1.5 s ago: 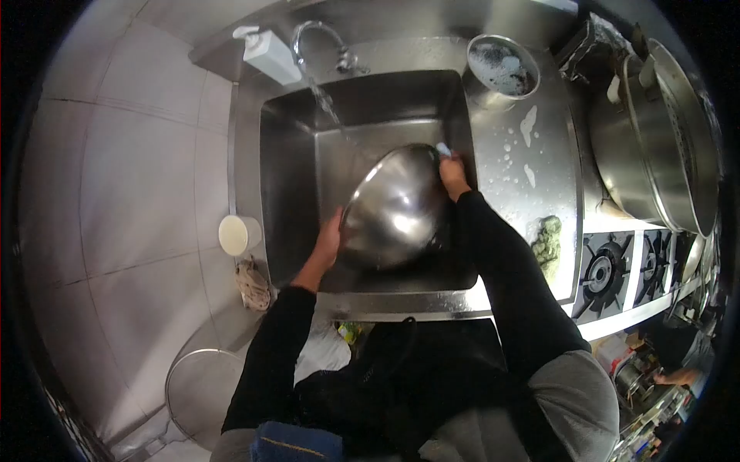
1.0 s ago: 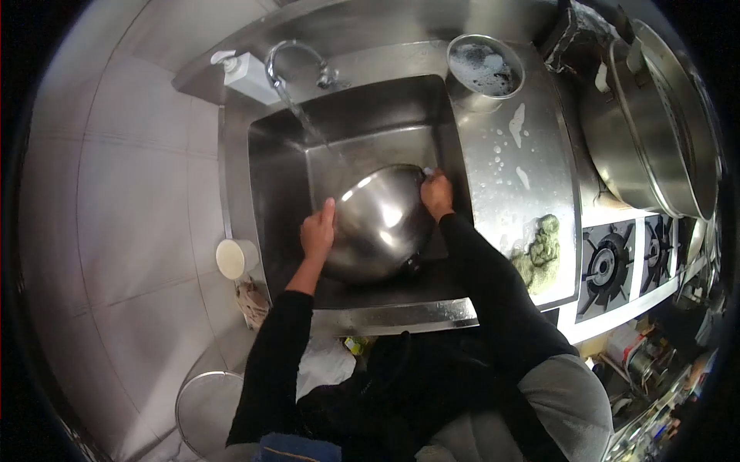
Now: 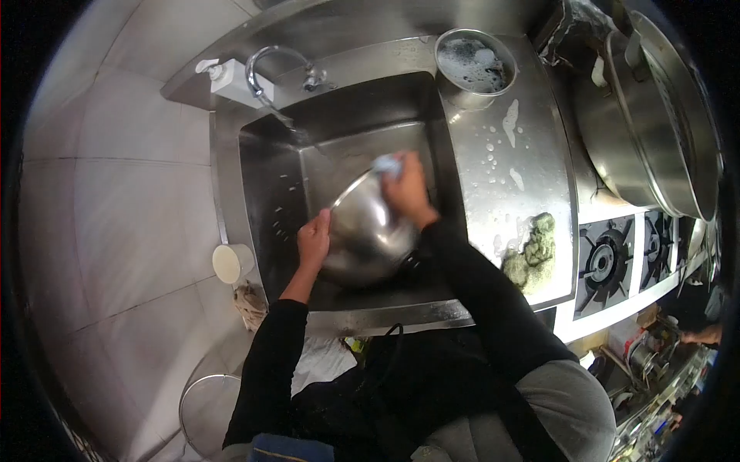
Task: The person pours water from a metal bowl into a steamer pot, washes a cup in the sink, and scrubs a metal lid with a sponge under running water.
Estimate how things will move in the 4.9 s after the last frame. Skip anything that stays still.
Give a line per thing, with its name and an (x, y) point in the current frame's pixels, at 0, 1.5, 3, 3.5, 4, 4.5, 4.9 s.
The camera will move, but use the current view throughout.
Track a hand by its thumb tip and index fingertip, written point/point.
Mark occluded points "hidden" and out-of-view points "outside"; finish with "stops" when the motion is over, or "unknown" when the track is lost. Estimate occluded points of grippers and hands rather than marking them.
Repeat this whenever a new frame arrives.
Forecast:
domed steel lid with black knob: (370, 231) (387, 226) (383, 229) (388, 227) (385, 231) (386, 226) (379, 213)
light blue sponge: (387, 165) (459, 57) (392, 159) (351, 212) (392, 161) (346, 203) (352, 231)
left hand: (326, 211)/(331, 223) (352, 207)/(348, 209) (336, 208)/(340, 215) (338, 207)/(344, 217) (335, 209)/(342, 210) (329, 214)/(336, 221) (322, 207)/(326, 216)
right hand: (388, 172)/(398, 158) (467, 76)/(473, 69) (403, 173)/(394, 158) (366, 218)/(363, 203) (379, 175)/(391, 159) (361, 198)/(368, 175) (368, 240)/(363, 220)

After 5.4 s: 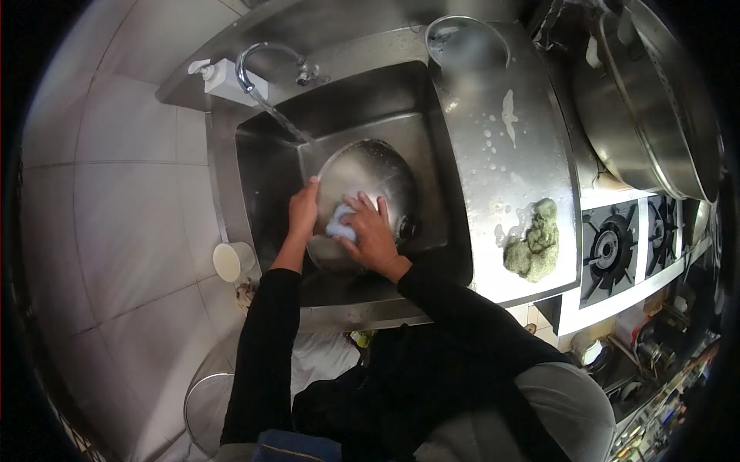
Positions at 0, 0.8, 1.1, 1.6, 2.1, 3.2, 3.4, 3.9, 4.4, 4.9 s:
domed steel lid with black knob: (367, 202) (371, 211) (377, 209) (377, 219) (378, 216) (367, 214) (364, 210) (353, 213) stops
light blue sponge: (341, 224) (371, 191) (355, 201) (393, 144) (350, 177) (371, 218) (373, 203) (377, 172) (385, 226) (380, 190)
left hand: (310, 179)/(324, 192) (311, 207)/(324, 226) (315, 207)/(330, 226) (323, 210)/(333, 231) (328, 205)/(335, 227) (305, 212)/(321, 216) (305, 202)/(321, 204) (288, 206)/(302, 216) (290, 211)/(304, 219) (293, 205)/(307, 215)
right hand: (344, 236)/(347, 220) (373, 201)/(382, 175) (375, 190)/(378, 177) (389, 144)/(401, 144) (354, 188)/(357, 170) (376, 229)/(374, 212) (396, 155)/(401, 156) (380, 185)/(377, 176) (380, 229)/(394, 217) (390, 191)/(384, 199)

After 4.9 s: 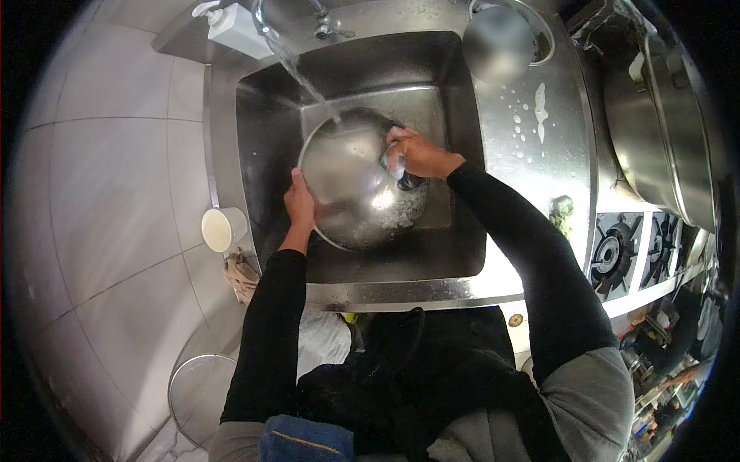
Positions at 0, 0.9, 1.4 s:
domed steel lid with black knob: (362, 179) (387, 175) (381, 177)
light blue sponge: (394, 162) (364, 186) (390, 176)
left hand: (295, 170)/(308, 181) (323, 170)/(328, 181) (348, 129)/(338, 144)
right hand: (405, 164)/(398, 172) (377, 173)/(379, 158) (391, 194)/(385, 175)

